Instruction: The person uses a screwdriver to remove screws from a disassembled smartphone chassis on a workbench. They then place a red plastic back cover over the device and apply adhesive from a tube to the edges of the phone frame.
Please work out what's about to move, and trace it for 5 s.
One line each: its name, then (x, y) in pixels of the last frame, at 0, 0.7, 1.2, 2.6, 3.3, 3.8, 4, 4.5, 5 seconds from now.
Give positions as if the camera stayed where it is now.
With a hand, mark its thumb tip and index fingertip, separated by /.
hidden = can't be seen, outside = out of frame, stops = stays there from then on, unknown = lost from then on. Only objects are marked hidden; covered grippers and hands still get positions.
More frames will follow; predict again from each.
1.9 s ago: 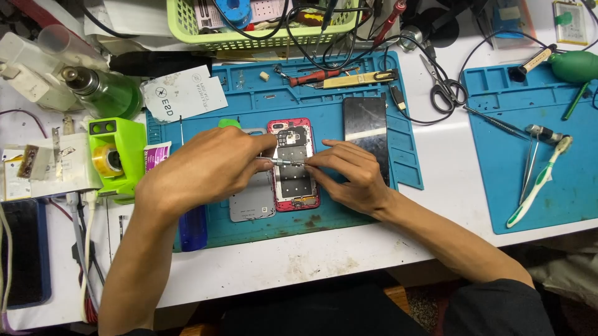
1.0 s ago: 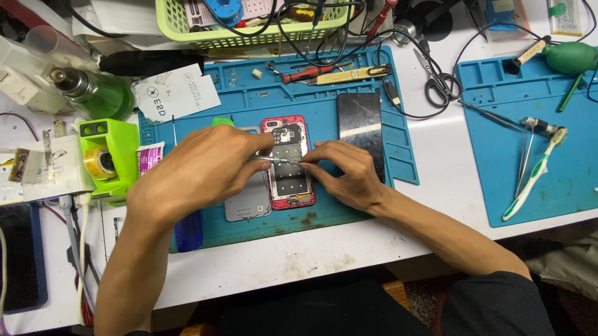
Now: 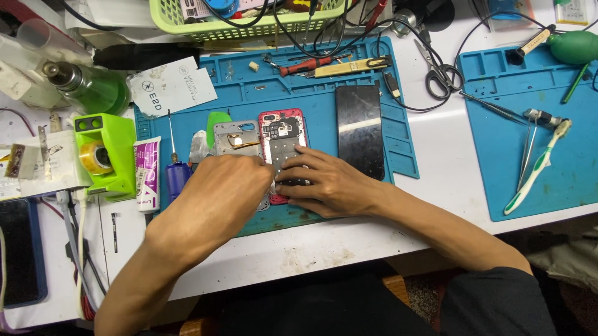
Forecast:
left hand: (246, 177)/(253, 192) (249, 188)/(264, 171) (256, 184)/(261, 175) (261, 187)/(258, 189) (262, 188)/(264, 174) (256, 187)/(264, 168) (258, 187)/(266, 166) (255, 181)/(259, 168) (257, 181)/(250, 178)
right hand: (291, 201)/(277, 191) (289, 200)/(277, 192) (290, 202)/(283, 196) (290, 203)/(281, 194) (290, 197)/(284, 183) (290, 190)/(287, 181) (292, 188)/(290, 182) (295, 180)/(291, 175) (297, 177)/(294, 172)

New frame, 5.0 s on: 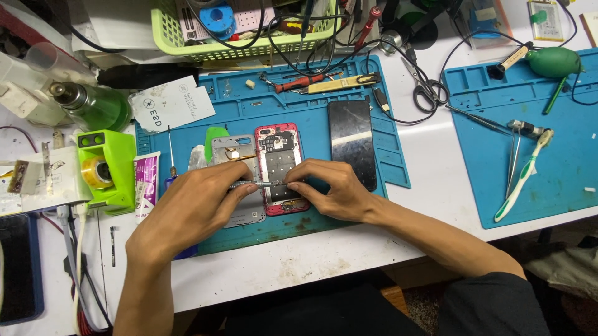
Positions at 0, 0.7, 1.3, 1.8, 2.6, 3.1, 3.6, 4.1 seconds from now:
silver precision screwdriver: (255, 184) (260, 175) (262, 177) (244, 165) (261, 158) (272, 155) stops
left hand: (252, 191)/(245, 189) (256, 187)/(254, 177) (258, 188)/(253, 177) (252, 173)/(247, 161) (244, 119)/(243, 117) (271, 157)/(260, 157) (272, 158)/(260, 158) (272, 161)/(258, 162)
right hand: (291, 187)/(287, 182) (299, 172)/(295, 168) (297, 175)/(292, 170) (291, 177)/(294, 131) (289, 183)/(280, 161) (294, 172)/(294, 158) (296, 170)/(297, 158) (296, 171)/(299, 162)

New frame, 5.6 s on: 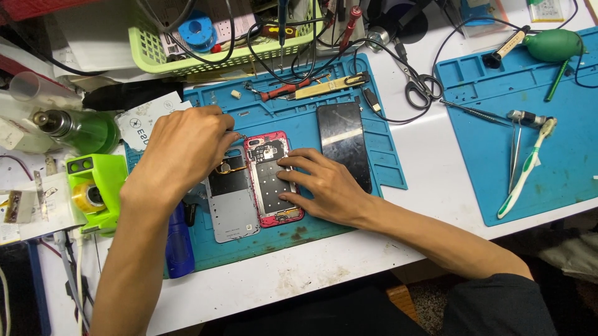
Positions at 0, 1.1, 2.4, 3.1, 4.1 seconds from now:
left hand: (233, 136)/(215, 143) (257, 138)/(235, 111) (247, 177)/(248, 179) (242, 179)/(246, 181) (250, 137)/(240, 131)
right hand: (281, 196)/(279, 175) (279, 196)/(278, 176) (287, 182)/(280, 176) (286, 180)/(281, 180) (277, 194)/(281, 177)

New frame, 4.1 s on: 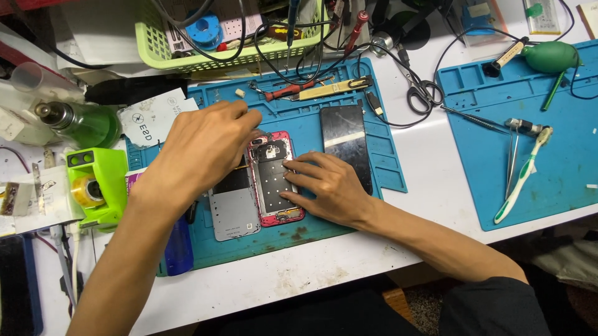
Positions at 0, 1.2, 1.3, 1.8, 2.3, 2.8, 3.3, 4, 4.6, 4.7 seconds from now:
left hand: (255, 135)/(244, 129) (288, 123)/(283, 118) (296, 123)/(279, 113) (287, 116)/(274, 120) (251, 142)/(259, 135) (253, 177)/(258, 171) (255, 179)/(259, 179) (251, 177)/(257, 176) (247, 175)/(252, 181) (246, 174)/(250, 183)
right hand: (279, 193)/(284, 176) (286, 191)/(284, 178) (285, 191)/(284, 178) (285, 191)/(285, 179) (291, 179)/(297, 177) (287, 183)/(281, 176) (289, 184)/(280, 179) (292, 176)/(283, 177) (289, 176)/(282, 171) (292, 176)/(284, 177)

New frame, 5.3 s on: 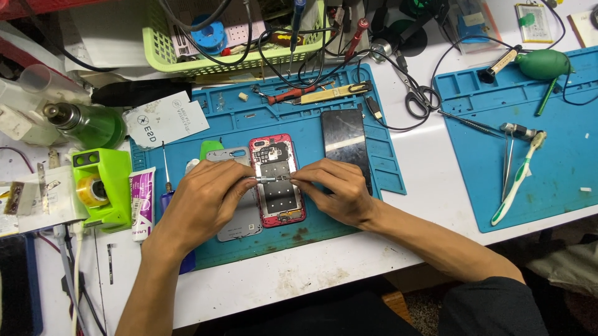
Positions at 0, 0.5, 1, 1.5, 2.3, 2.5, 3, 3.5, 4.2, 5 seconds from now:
left hand: (251, 177)/(257, 181) (256, 181)/(263, 179) (251, 187)/(256, 185) (258, 222)/(252, 220) (244, 219)/(256, 215) (271, 216)/(261, 210) (250, 230)/(279, 211) (254, 224)/(272, 214) (249, 224)/(272, 210) (249, 225)/(270, 213)
right hand: (295, 176)/(290, 179) (296, 176)/(293, 177) (288, 188)/(284, 176) (285, 205)/(282, 189) stops

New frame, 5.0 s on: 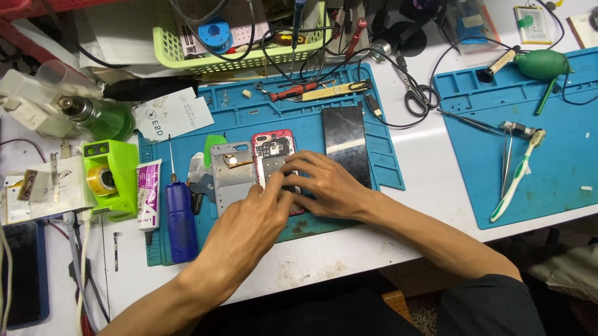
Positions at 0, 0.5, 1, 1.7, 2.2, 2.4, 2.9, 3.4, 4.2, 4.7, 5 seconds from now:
left hand: (250, 214)/(271, 202) (257, 215)/(276, 197) (250, 200)/(252, 185) (248, 189)/(255, 184) (247, 188)/(253, 187) (247, 189)/(254, 188) (249, 189)/(256, 185) (246, 195)/(251, 191) (243, 216)/(248, 214) (241, 221)/(259, 210) (239, 220)/(259, 210)
right hand: (288, 194)/(282, 183) (288, 197)/(281, 183) (285, 200)/(283, 191) (292, 179)/(283, 177) (291, 181)/(281, 179) (290, 180)/(284, 178) (293, 178)/(287, 176) (284, 194)/(277, 169) (285, 195)/(280, 184) stops

